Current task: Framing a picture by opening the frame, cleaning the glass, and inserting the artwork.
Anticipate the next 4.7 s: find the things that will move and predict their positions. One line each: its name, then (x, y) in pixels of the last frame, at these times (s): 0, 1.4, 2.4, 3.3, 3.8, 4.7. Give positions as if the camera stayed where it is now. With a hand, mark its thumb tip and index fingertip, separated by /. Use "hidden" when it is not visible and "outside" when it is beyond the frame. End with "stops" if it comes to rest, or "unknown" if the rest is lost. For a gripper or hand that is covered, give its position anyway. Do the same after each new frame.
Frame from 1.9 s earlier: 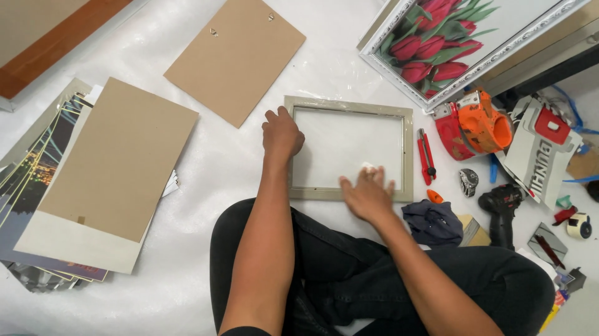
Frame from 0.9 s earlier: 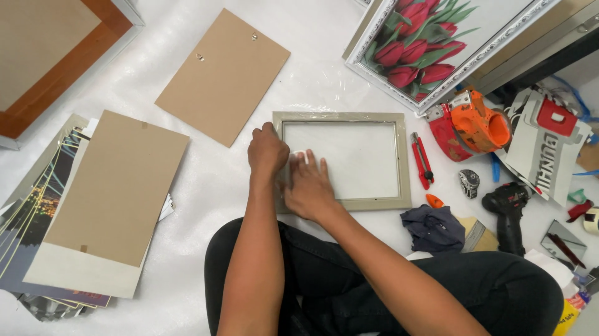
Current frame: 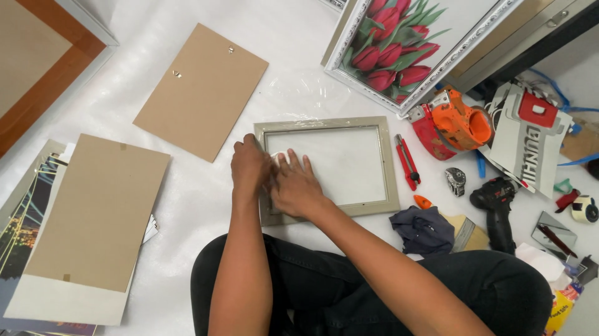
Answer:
small white tissue wad: (279, 159) (344, 183) (361, 141) (333, 178) (424, 180) (424, 180)
right hand: (272, 185)/(276, 164) (336, 198)/(349, 183) (355, 152)/(363, 141) (337, 186)/(333, 186) (440, 197)/(438, 178) (455, 210)/(469, 218)

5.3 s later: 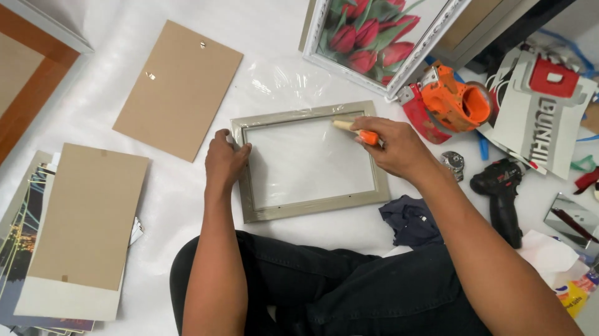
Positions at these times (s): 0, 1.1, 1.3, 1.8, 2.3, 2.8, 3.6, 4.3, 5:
grey-beige picture frame with glass: (310, 161) (309, 162) (314, 163) (338, 155) (346, 158) (347, 160) (334, 159) (328, 160) (327, 159)
wooden paintbrush with orange tip: (356, 131) (363, 151) (356, 144) (350, 159) (332, 123) (326, 147) (306, 122) (288, 123) (265, 133)
left hand: (248, 147)/(225, 135) (248, 148)/(224, 134) (300, 169)/(274, 121) (352, 175)/(339, 170) (333, 135)/(320, 130) (326, 161)/(308, 155) (308, 134)/(291, 140) (295, 136)/(280, 129) (273, 148)/(256, 154)
right hand: (361, 140)/(352, 129) (362, 156)/(352, 148) (356, 152)/(345, 139) (401, 118)/(406, 91) (413, 104)/(412, 88) (408, 106)/(400, 93) (391, 115)/(385, 102) (382, 124)/(378, 111) (369, 137)/(366, 123)

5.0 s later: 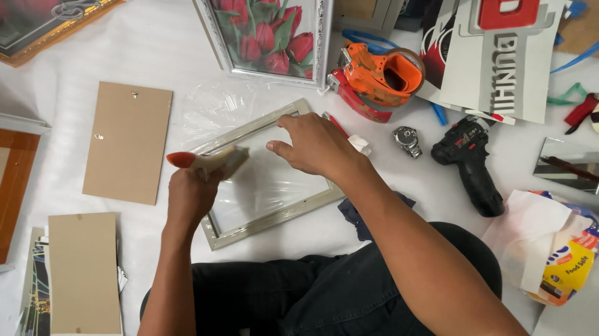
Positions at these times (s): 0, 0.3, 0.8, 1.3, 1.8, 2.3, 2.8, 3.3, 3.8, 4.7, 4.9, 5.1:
grey-beige picture frame with glass: (261, 174) (260, 173) (260, 175) (257, 177) (255, 177) (257, 180) (258, 179) (256, 180) (257, 174) (274, 173) (272, 172) (270, 170)
wooden paintbrush with orange tip: (212, 162) (232, 188) (218, 206) (204, 199) (212, 197) (281, 186) (203, 220) (174, 173) (260, 155) (269, 189) (205, 214) (222, 207)
left hand: (222, 174)/(210, 185) (236, 201)/(222, 205) (219, 222)/(207, 224) (206, 211)/(196, 216) (216, 211)/(200, 217) (287, 199)/(284, 187) (220, 231)/(207, 237) (187, 186)/(180, 183) (254, 165)/(255, 148) (286, 194)/(276, 214) (218, 217)/(211, 234) (241, 220)/(233, 231)
right hand: (275, 145)/(282, 126) (273, 147)/(280, 128) (275, 150)/(282, 132) (273, 151)/(282, 134) (273, 146)/(281, 129) (280, 133)/(289, 117) (278, 135)/(288, 121) (278, 140)/(285, 122) (287, 113)/(295, 98) (286, 119)/(290, 103) stops

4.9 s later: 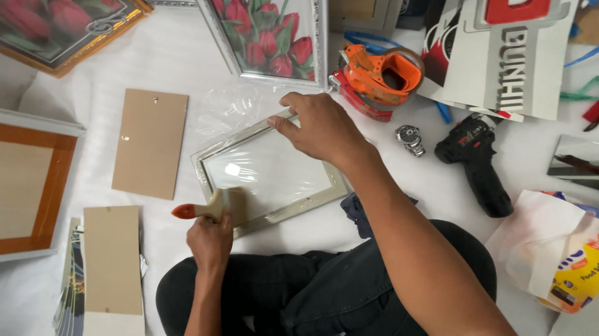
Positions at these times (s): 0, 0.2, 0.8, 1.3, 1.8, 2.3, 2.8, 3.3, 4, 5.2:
grey-beige picture frame with glass: (271, 171) (267, 170) (252, 181) (246, 186) (246, 185) (245, 183) (253, 177) (266, 171) (258, 178) (227, 200)
wooden paintbrush with orange tip: (213, 207) (229, 202) (218, 199) (274, 165) (243, 168) (208, 179) (287, 196) (277, 116) (297, 173) (275, 166)
left hand: (225, 211)/(220, 227) (246, 214)/(239, 224) (225, 206)/(220, 206) (288, 166)/(286, 179) (261, 167)/(261, 180) (221, 181)/(220, 190) (280, 208)/(283, 195) (284, 129)/(278, 123) (290, 187)/(283, 184) (215, 197)/(205, 171)
right hand: (276, 122)/(284, 106) (274, 122)/(283, 108) (275, 132)/(286, 119) (272, 132)/(284, 119) (268, 130)/(282, 117) (269, 129)/(283, 116) (275, 126)/(287, 111) (273, 120)/(284, 107) (274, 118)/(284, 107) (277, 178)/(274, 158)

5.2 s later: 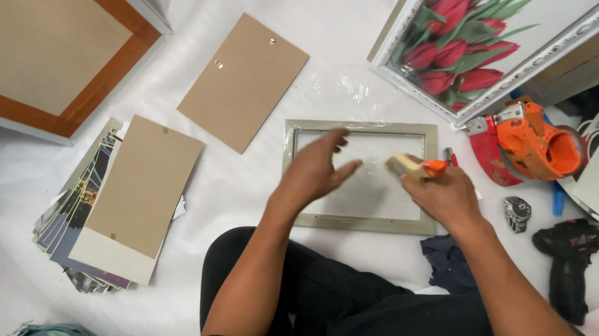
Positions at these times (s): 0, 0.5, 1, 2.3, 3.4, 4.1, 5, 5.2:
grey-beige picture frame with glass: (360, 176) (342, 171) (334, 173) (387, 161) (420, 184) (381, 180) (367, 168) (367, 167)
wooden paintbrush with orange tip: (412, 168) (313, 183) (428, 184) (506, 239) outside (487, 148) (427, 145) (378, 158)
left hand: (352, 168)/(344, 134) (291, 111)/(283, 101) (283, 106)/(277, 97) (349, 138)/(338, 124) (372, 159)/(352, 134) (319, 140)/(306, 127) (312, 118)/(297, 106) (310, 118)/(294, 107)
right hand: (413, 181)/(409, 159) (305, 191)/(309, 159) (412, 190)/(429, 159) (473, 240)/(501, 186) outside (457, 159)/(482, 117) (421, 157)/(427, 127) (367, 168)/(370, 129)

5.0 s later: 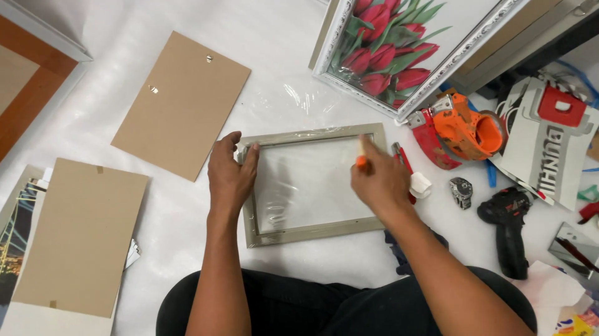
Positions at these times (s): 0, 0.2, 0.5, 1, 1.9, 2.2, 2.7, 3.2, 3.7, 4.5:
grey-beige picture frame with glass: (316, 184) (316, 183) (314, 183) (309, 182) (307, 191) (306, 187) (300, 188) (307, 190) (316, 187) (316, 187)
wooden paintbrush with orange tip: (363, 154) (324, 173) (324, 191) (318, 192) (309, 201) (312, 187) (280, 199) (303, 171) (387, 151) (290, 221)
left hand: (256, 147)/(238, 136) (254, 147)/(235, 136) (254, 148)/(236, 137) (254, 153)/(244, 141) (292, 206)/(294, 198) (245, 144)/(233, 133) (239, 141)/(228, 133) (242, 142)/(228, 134) (246, 145)/(229, 138) (248, 148)/(230, 140)
right hand: (360, 165)/(360, 137) (316, 185)/(312, 148) (321, 206)/(314, 176) (311, 202)/(303, 174) (309, 201)/(306, 187) (311, 192)/(310, 176) (285, 205)/(282, 187) (305, 173)/(301, 159) (386, 153)/(385, 142) (302, 232)/(289, 221)

